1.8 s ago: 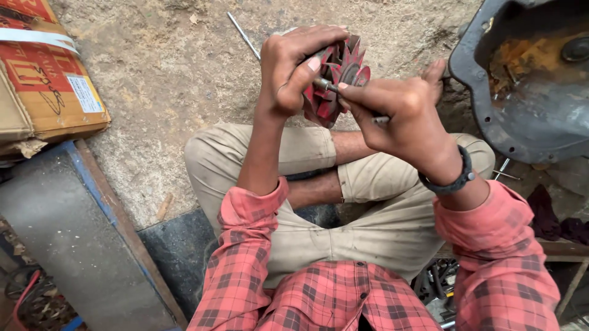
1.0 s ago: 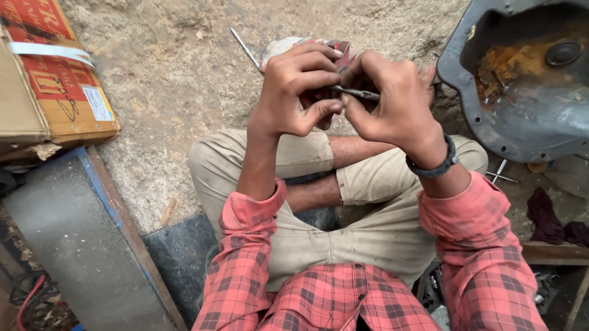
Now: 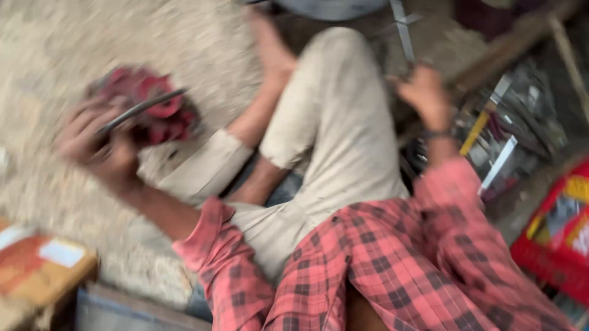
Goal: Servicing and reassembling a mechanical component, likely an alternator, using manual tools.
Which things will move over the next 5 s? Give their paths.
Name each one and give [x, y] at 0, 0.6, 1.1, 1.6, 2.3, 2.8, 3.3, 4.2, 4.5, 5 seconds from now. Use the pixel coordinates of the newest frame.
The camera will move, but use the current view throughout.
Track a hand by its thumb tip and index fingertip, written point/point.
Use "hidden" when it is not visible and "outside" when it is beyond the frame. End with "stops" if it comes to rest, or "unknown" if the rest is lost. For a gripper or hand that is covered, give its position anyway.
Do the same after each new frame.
red and silver alternator: [143, 106] [145, 110] [135, 129] [134, 126] [143, 117] [133, 108] [137, 109] [124, 123] [126, 118] [121, 112]
L-shaped socket wrench: [143, 108] [153, 96] [157, 112] [156, 111] [154, 99] [144, 92] [148, 90] [130, 98] [130, 91] [127, 84]
red-handled pliers: hidden [395, 73] [399, 96] [291, 151] [286, 123] [168, 99] [159, 103] [130, 131] [142, 111] [195, 130]
left hand: [126, 115]/[128, 105] [130, 111]/[131, 107] [137, 124]/[126, 120] [132, 121]/[124, 120] [129, 117]/[124, 110] [118, 113]/[114, 103] [114, 111]/[113, 103] [107, 117]/[102, 111] [104, 112]/[97, 104] [104, 115]/[99, 106]
right hand: [393, 80]/[414, 74] [396, 86]/[402, 94] [405, 113]/[392, 93] [306, 197]/[291, 159] [231, 167]/[228, 128] [214, 145]/[192, 99] [207, 143]/[182, 101] [196, 158]/[178, 114] [171, 176]/[142, 120] [208, 151]/[193, 126]

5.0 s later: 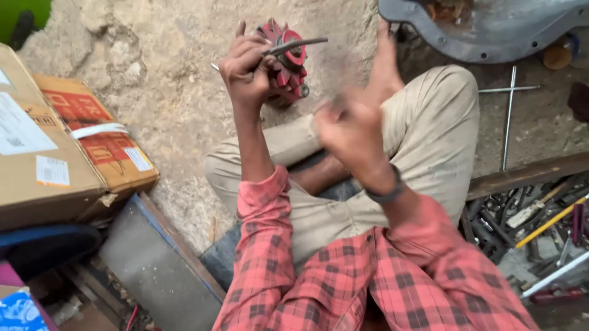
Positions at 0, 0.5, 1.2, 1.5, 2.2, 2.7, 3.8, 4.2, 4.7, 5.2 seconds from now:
red and silver alternator: [280, 63] [283, 63] [287, 60] [289, 65] [284, 67] [281, 66] [288, 64] [283, 63] [276, 52] [258, 41]
L-shaped socket wrench: [295, 43] [295, 44] [299, 38] [299, 50] [300, 39] [289, 40] [303, 34] [308, 37] [304, 41] [319, 76]
red-handled pliers: [339, 92] [420, 83] [324, 60] [320, 66] [413, 58] [307, 58] [557, 88] [511, 138] hidden hidden
left hand: [267, 60]/[269, 52] [271, 56]/[271, 50] [272, 55]/[274, 50] [277, 56]/[277, 49] [273, 53]/[272, 49] [270, 55]/[274, 46] [279, 50]/[275, 42] [237, 53]/[271, 36] [239, 58]/[261, 25] [245, 44]/[254, 25]
right hand: [334, 116]/[344, 86] [332, 108]/[350, 56] [350, 97]/[362, 81] [361, 95]/[400, 33] [378, 52]/[405, 37] [356, 98]/[367, 43] [482, 139]/[519, 107] [500, 157]/[513, 157] [305, 55]/[300, 4] [329, 68]/[291, 63]

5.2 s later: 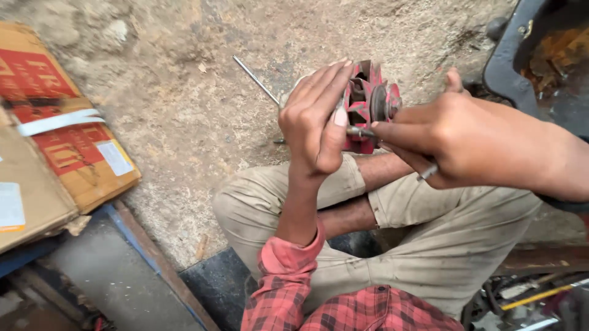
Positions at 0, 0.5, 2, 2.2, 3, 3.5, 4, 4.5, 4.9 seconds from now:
red and silver alternator: [354, 105] [354, 112] [360, 127] [363, 127] [359, 128] outside stops
L-shaped socket wrench: [391, 140] [396, 144] [462, 162] [449, 168] [456, 164] [467, 139] [464, 129] [514, 298] [475, 281]
left hand: [339, 112]/[347, 63] [341, 126]/[342, 64] [333, 132]/[346, 91] [343, 134]/[351, 91] [352, 143]/[365, 98] [335, 130]/[339, 99] [399, 167]/[407, 142] [584, 317]/[573, 312] [510, 269]/[500, 277]
right hand: [424, 161]/[376, 131] [429, 149]/[386, 126] [463, 164]/[446, 156] [451, 173]/[433, 162] [470, 171]/[441, 157] [493, 151]/[464, 132] [489, 145]/[469, 133] [521, 304]/[526, 292] [501, 315]/[515, 309]

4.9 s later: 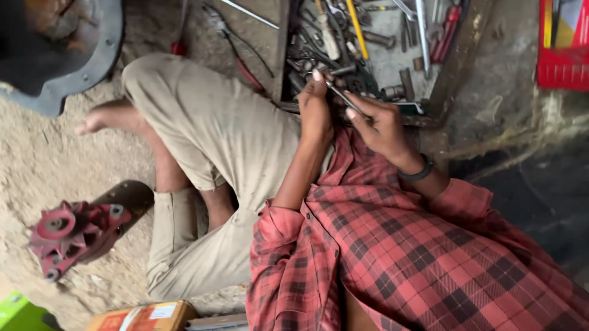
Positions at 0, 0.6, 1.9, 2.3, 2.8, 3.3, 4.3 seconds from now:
L-shaped socket wrench: [345, 99] [336, 94] [295, 114] [255, 118] [246, 112] [257, 109] [345, 56]
red-handled pliers: [235, 44] [235, 44] [235, 44] [235, 44] [283, 51] [291, 46] [391, 59]
left hand: [316, 72]/[332, 79] [322, 50]/[331, 58] [270, 83]/[286, 79] [266, 125]/[275, 102] [255, 127]/[275, 107] [266, 133]/[275, 108] [332, 51]/[330, 53]
right hand: [350, 111]/[348, 90] [336, 108]/[336, 78] [296, 127]/[296, 108] [278, 128]/[253, 109] [278, 62]/[290, 46] [288, 48]/[285, 37] [384, 91]/[387, 71]

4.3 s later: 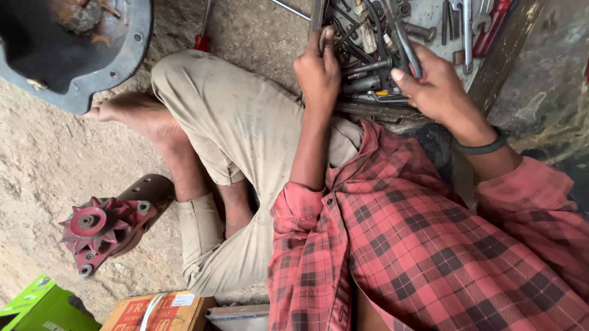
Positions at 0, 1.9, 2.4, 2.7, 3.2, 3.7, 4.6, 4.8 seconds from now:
red and silver alternator: [103, 232] [103, 232] [103, 232] [103, 232] [103, 232] [103, 232] [142, 252] [144, 252]
L-shaped socket wrench: [345, 39] hidden [378, 55] [354, 59] hidden hidden hidden hidden
red-handled pliers: [401, 35] hidden [443, 63] [443, 63] [443, 63] [443, 63] hidden hidden
long red-handled screwdriver: [204, 26] [204, 26] [204, 26] [204, 26] [261, 4] [276, 261] [142, 254] [145, 249]
left hand: [330, 34]/[329, 35] [386, 64]/[372, 39] [388, 73]/[375, 45] [347, 132]/[336, 112] [283, 280]/[277, 270] [228, 282]/[226, 271] [99, 301]/[109, 256] [102, 298]/[110, 256]

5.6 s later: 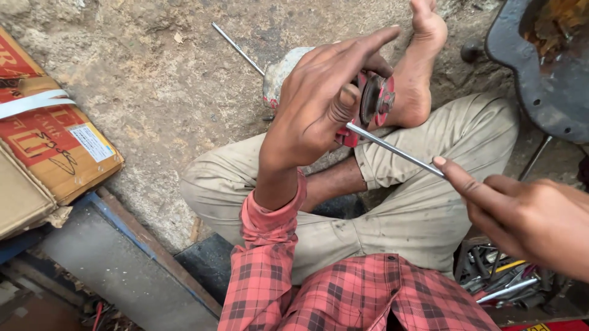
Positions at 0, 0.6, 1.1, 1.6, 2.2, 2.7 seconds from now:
red and silver alternator: [339, 94] [347, 87] [349, 86] [345, 80] [344, 80] [354, 125]
long red-handled screwdriver: [434, 171] [473, 187] [461, 190] [475, 173] [479, 176] [451, 172]
left hand: [352, 100]/[385, 35] [329, 87]/[376, 3] [323, 92]/[382, 4] [341, 104]/[405, 27] [358, 105]/[401, 12] [306, 121]/[372, 14]
right hand: [474, 215]/[439, 162] [478, 202]/[433, 178] [465, 197]/[423, 173] [489, 191]/[441, 173] [472, 197]/[448, 180] [479, 180]/[453, 143]

